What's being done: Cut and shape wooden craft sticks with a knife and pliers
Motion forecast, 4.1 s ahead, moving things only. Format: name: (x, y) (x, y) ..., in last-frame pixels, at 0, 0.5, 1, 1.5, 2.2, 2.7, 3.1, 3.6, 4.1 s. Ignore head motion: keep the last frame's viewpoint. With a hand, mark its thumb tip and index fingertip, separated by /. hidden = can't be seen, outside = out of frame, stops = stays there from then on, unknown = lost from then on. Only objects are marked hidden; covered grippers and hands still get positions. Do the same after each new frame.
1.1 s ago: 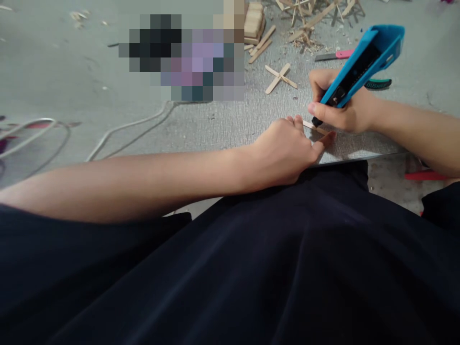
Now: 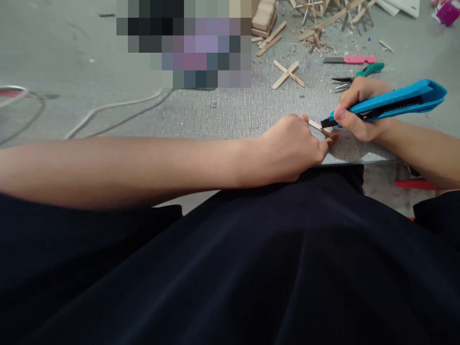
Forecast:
blue utility knife: (387, 103) (392, 89) (388, 87) (388, 92) (378, 67) (395, 105) (391, 100) (388, 95) (369, 71)
right hand: (322, 124)/(337, 118) (336, 102)/(349, 104) (321, 112)/(344, 106) (320, 115)/(343, 109) (316, 101)/(335, 101) (327, 118)/(345, 119) (325, 113)/(343, 114) (321, 117)/(343, 113) (314, 116)/(334, 104)

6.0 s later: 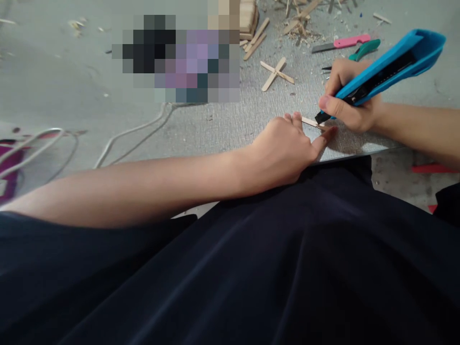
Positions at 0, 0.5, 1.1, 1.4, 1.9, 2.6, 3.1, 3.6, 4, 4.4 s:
blue utility knife: (383, 73) (411, 39) (371, 76) (372, 79) (373, 86) (372, 88) (371, 86) (372, 88) (369, 83) (382, 81)
left hand: (297, 154)/(333, 128) (297, 153)/(336, 126) (304, 141)/(310, 132) (308, 145)/(313, 133) (312, 145)/(315, 134) (313, 143)/(312, 139) (310, 144)/(312, 140) (311, 144)/(312, 139) (312, 144)/(311, 142) (311, 142)/(307, 145)
right hand: (313, 116)/(333, 104) (366, 23)/(370, 57) (307, 103)/(328, 98) (314, 109)/(327, 102) (315, 122)/(323, 104) (315, 120)/(320, 109) (313, 127)/(322, 108) (312, 119)/(323, 111) (309, 118)/(323, 110) (314, 111)/(324, 103)

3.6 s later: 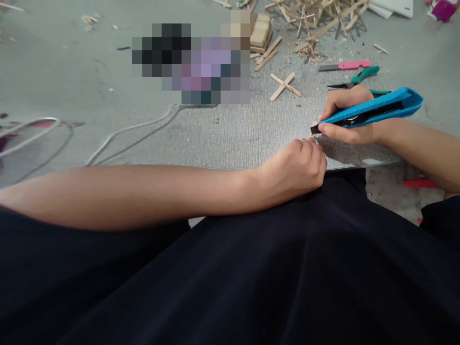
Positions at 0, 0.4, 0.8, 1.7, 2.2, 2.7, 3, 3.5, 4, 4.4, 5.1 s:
blue utility knife: (371, 109) (368, 105) (380, 105) (371, 108) (370, 108) (367, 103) (366, 104) (384, 97) (433, 94) (430, 142) (397, 170)
wooden craft stick: (312, 138) (311, 138) (312, 135) (312, 138) (311, 138) (312, 138) (312, 139) (312, 135) (324, 141) (333, 163) (325, 161)
left hand: (313, 154)/(313, 149) (313, 154)/(311, 152) (312, 152)/(308, 154) (311, 154)/(312, 150) (312, 153)/(310, 152) (311, 155)/(312, 148) (309, 155)/(312, 148) (310, 155)/(313, 148) (318, 164)/(324, 160) (315, 181)/(324, 177) (312, 180)/(318, 174)
right hand: (316, 131)/(326, 125) (313, 130)/(326, 124) (319, 125)/(327, 118) (310, 133)/(322, 122) (315, 131)/(323, 125) (305, 136)/(322, 123) (303, 136)/(320, 123) (336, 111)/(329, 117) (391, 103)/(394, 112) outside/(406, 144) (453, 155)/(385, 181)

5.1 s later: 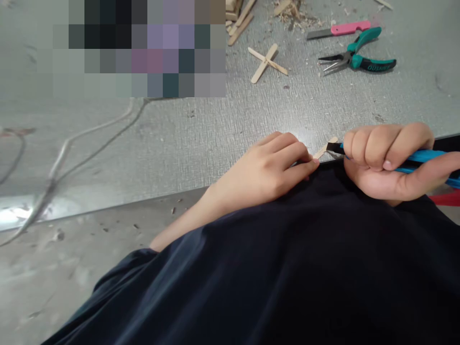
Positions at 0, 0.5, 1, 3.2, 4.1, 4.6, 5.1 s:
blue utility knife: (410, 159) (404, 160) (401, 165) (402, 128) (405, 163) (405, 158) (404, 154)
left hand: (309, 173)/(315, 166) (310, 171)/(317, 166) (310, 172)/(315, 167) (316, 177)/(318, 171) stops
right hand: outside/(392, 170) outside/(386, 171) outside/(383, 173) (352, 81)/(365, 145) (428, 145)/(386, 166) unknown

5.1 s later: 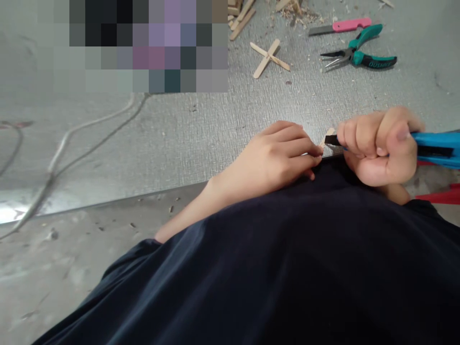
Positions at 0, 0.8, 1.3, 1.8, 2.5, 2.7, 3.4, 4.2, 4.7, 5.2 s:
blue utility knife: (406, 146) (405, 152) (405, 146) (406, 150) (407, 155) (403, 155) (395, 152) (393, 158) stops
wooden craft stick: (324, 143) (325, 141) (322, 142) (320, 146) (321, 144) (320, 142) (317, 141) (318, 139) (318, 139) (317, 149)
left hand: (320, 174)/(319, 168) (317, 173)/(318, 167) (317, 172)/(316, 167) (315, 167)/(316, 162) (310, 161)/(312, 160) (311, 162)/(313, 160) (315, 167)/(311, 161) stops
right hand: (400, 125)/(382, 154) (424, 134)/(383, 160) (410, 130)/(379, 156) unknown

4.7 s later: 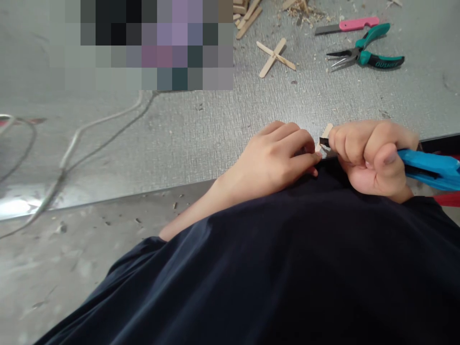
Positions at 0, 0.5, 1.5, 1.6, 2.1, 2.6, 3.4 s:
wooden craft stick: (323, 140) (321, 149) (324, 138) stops

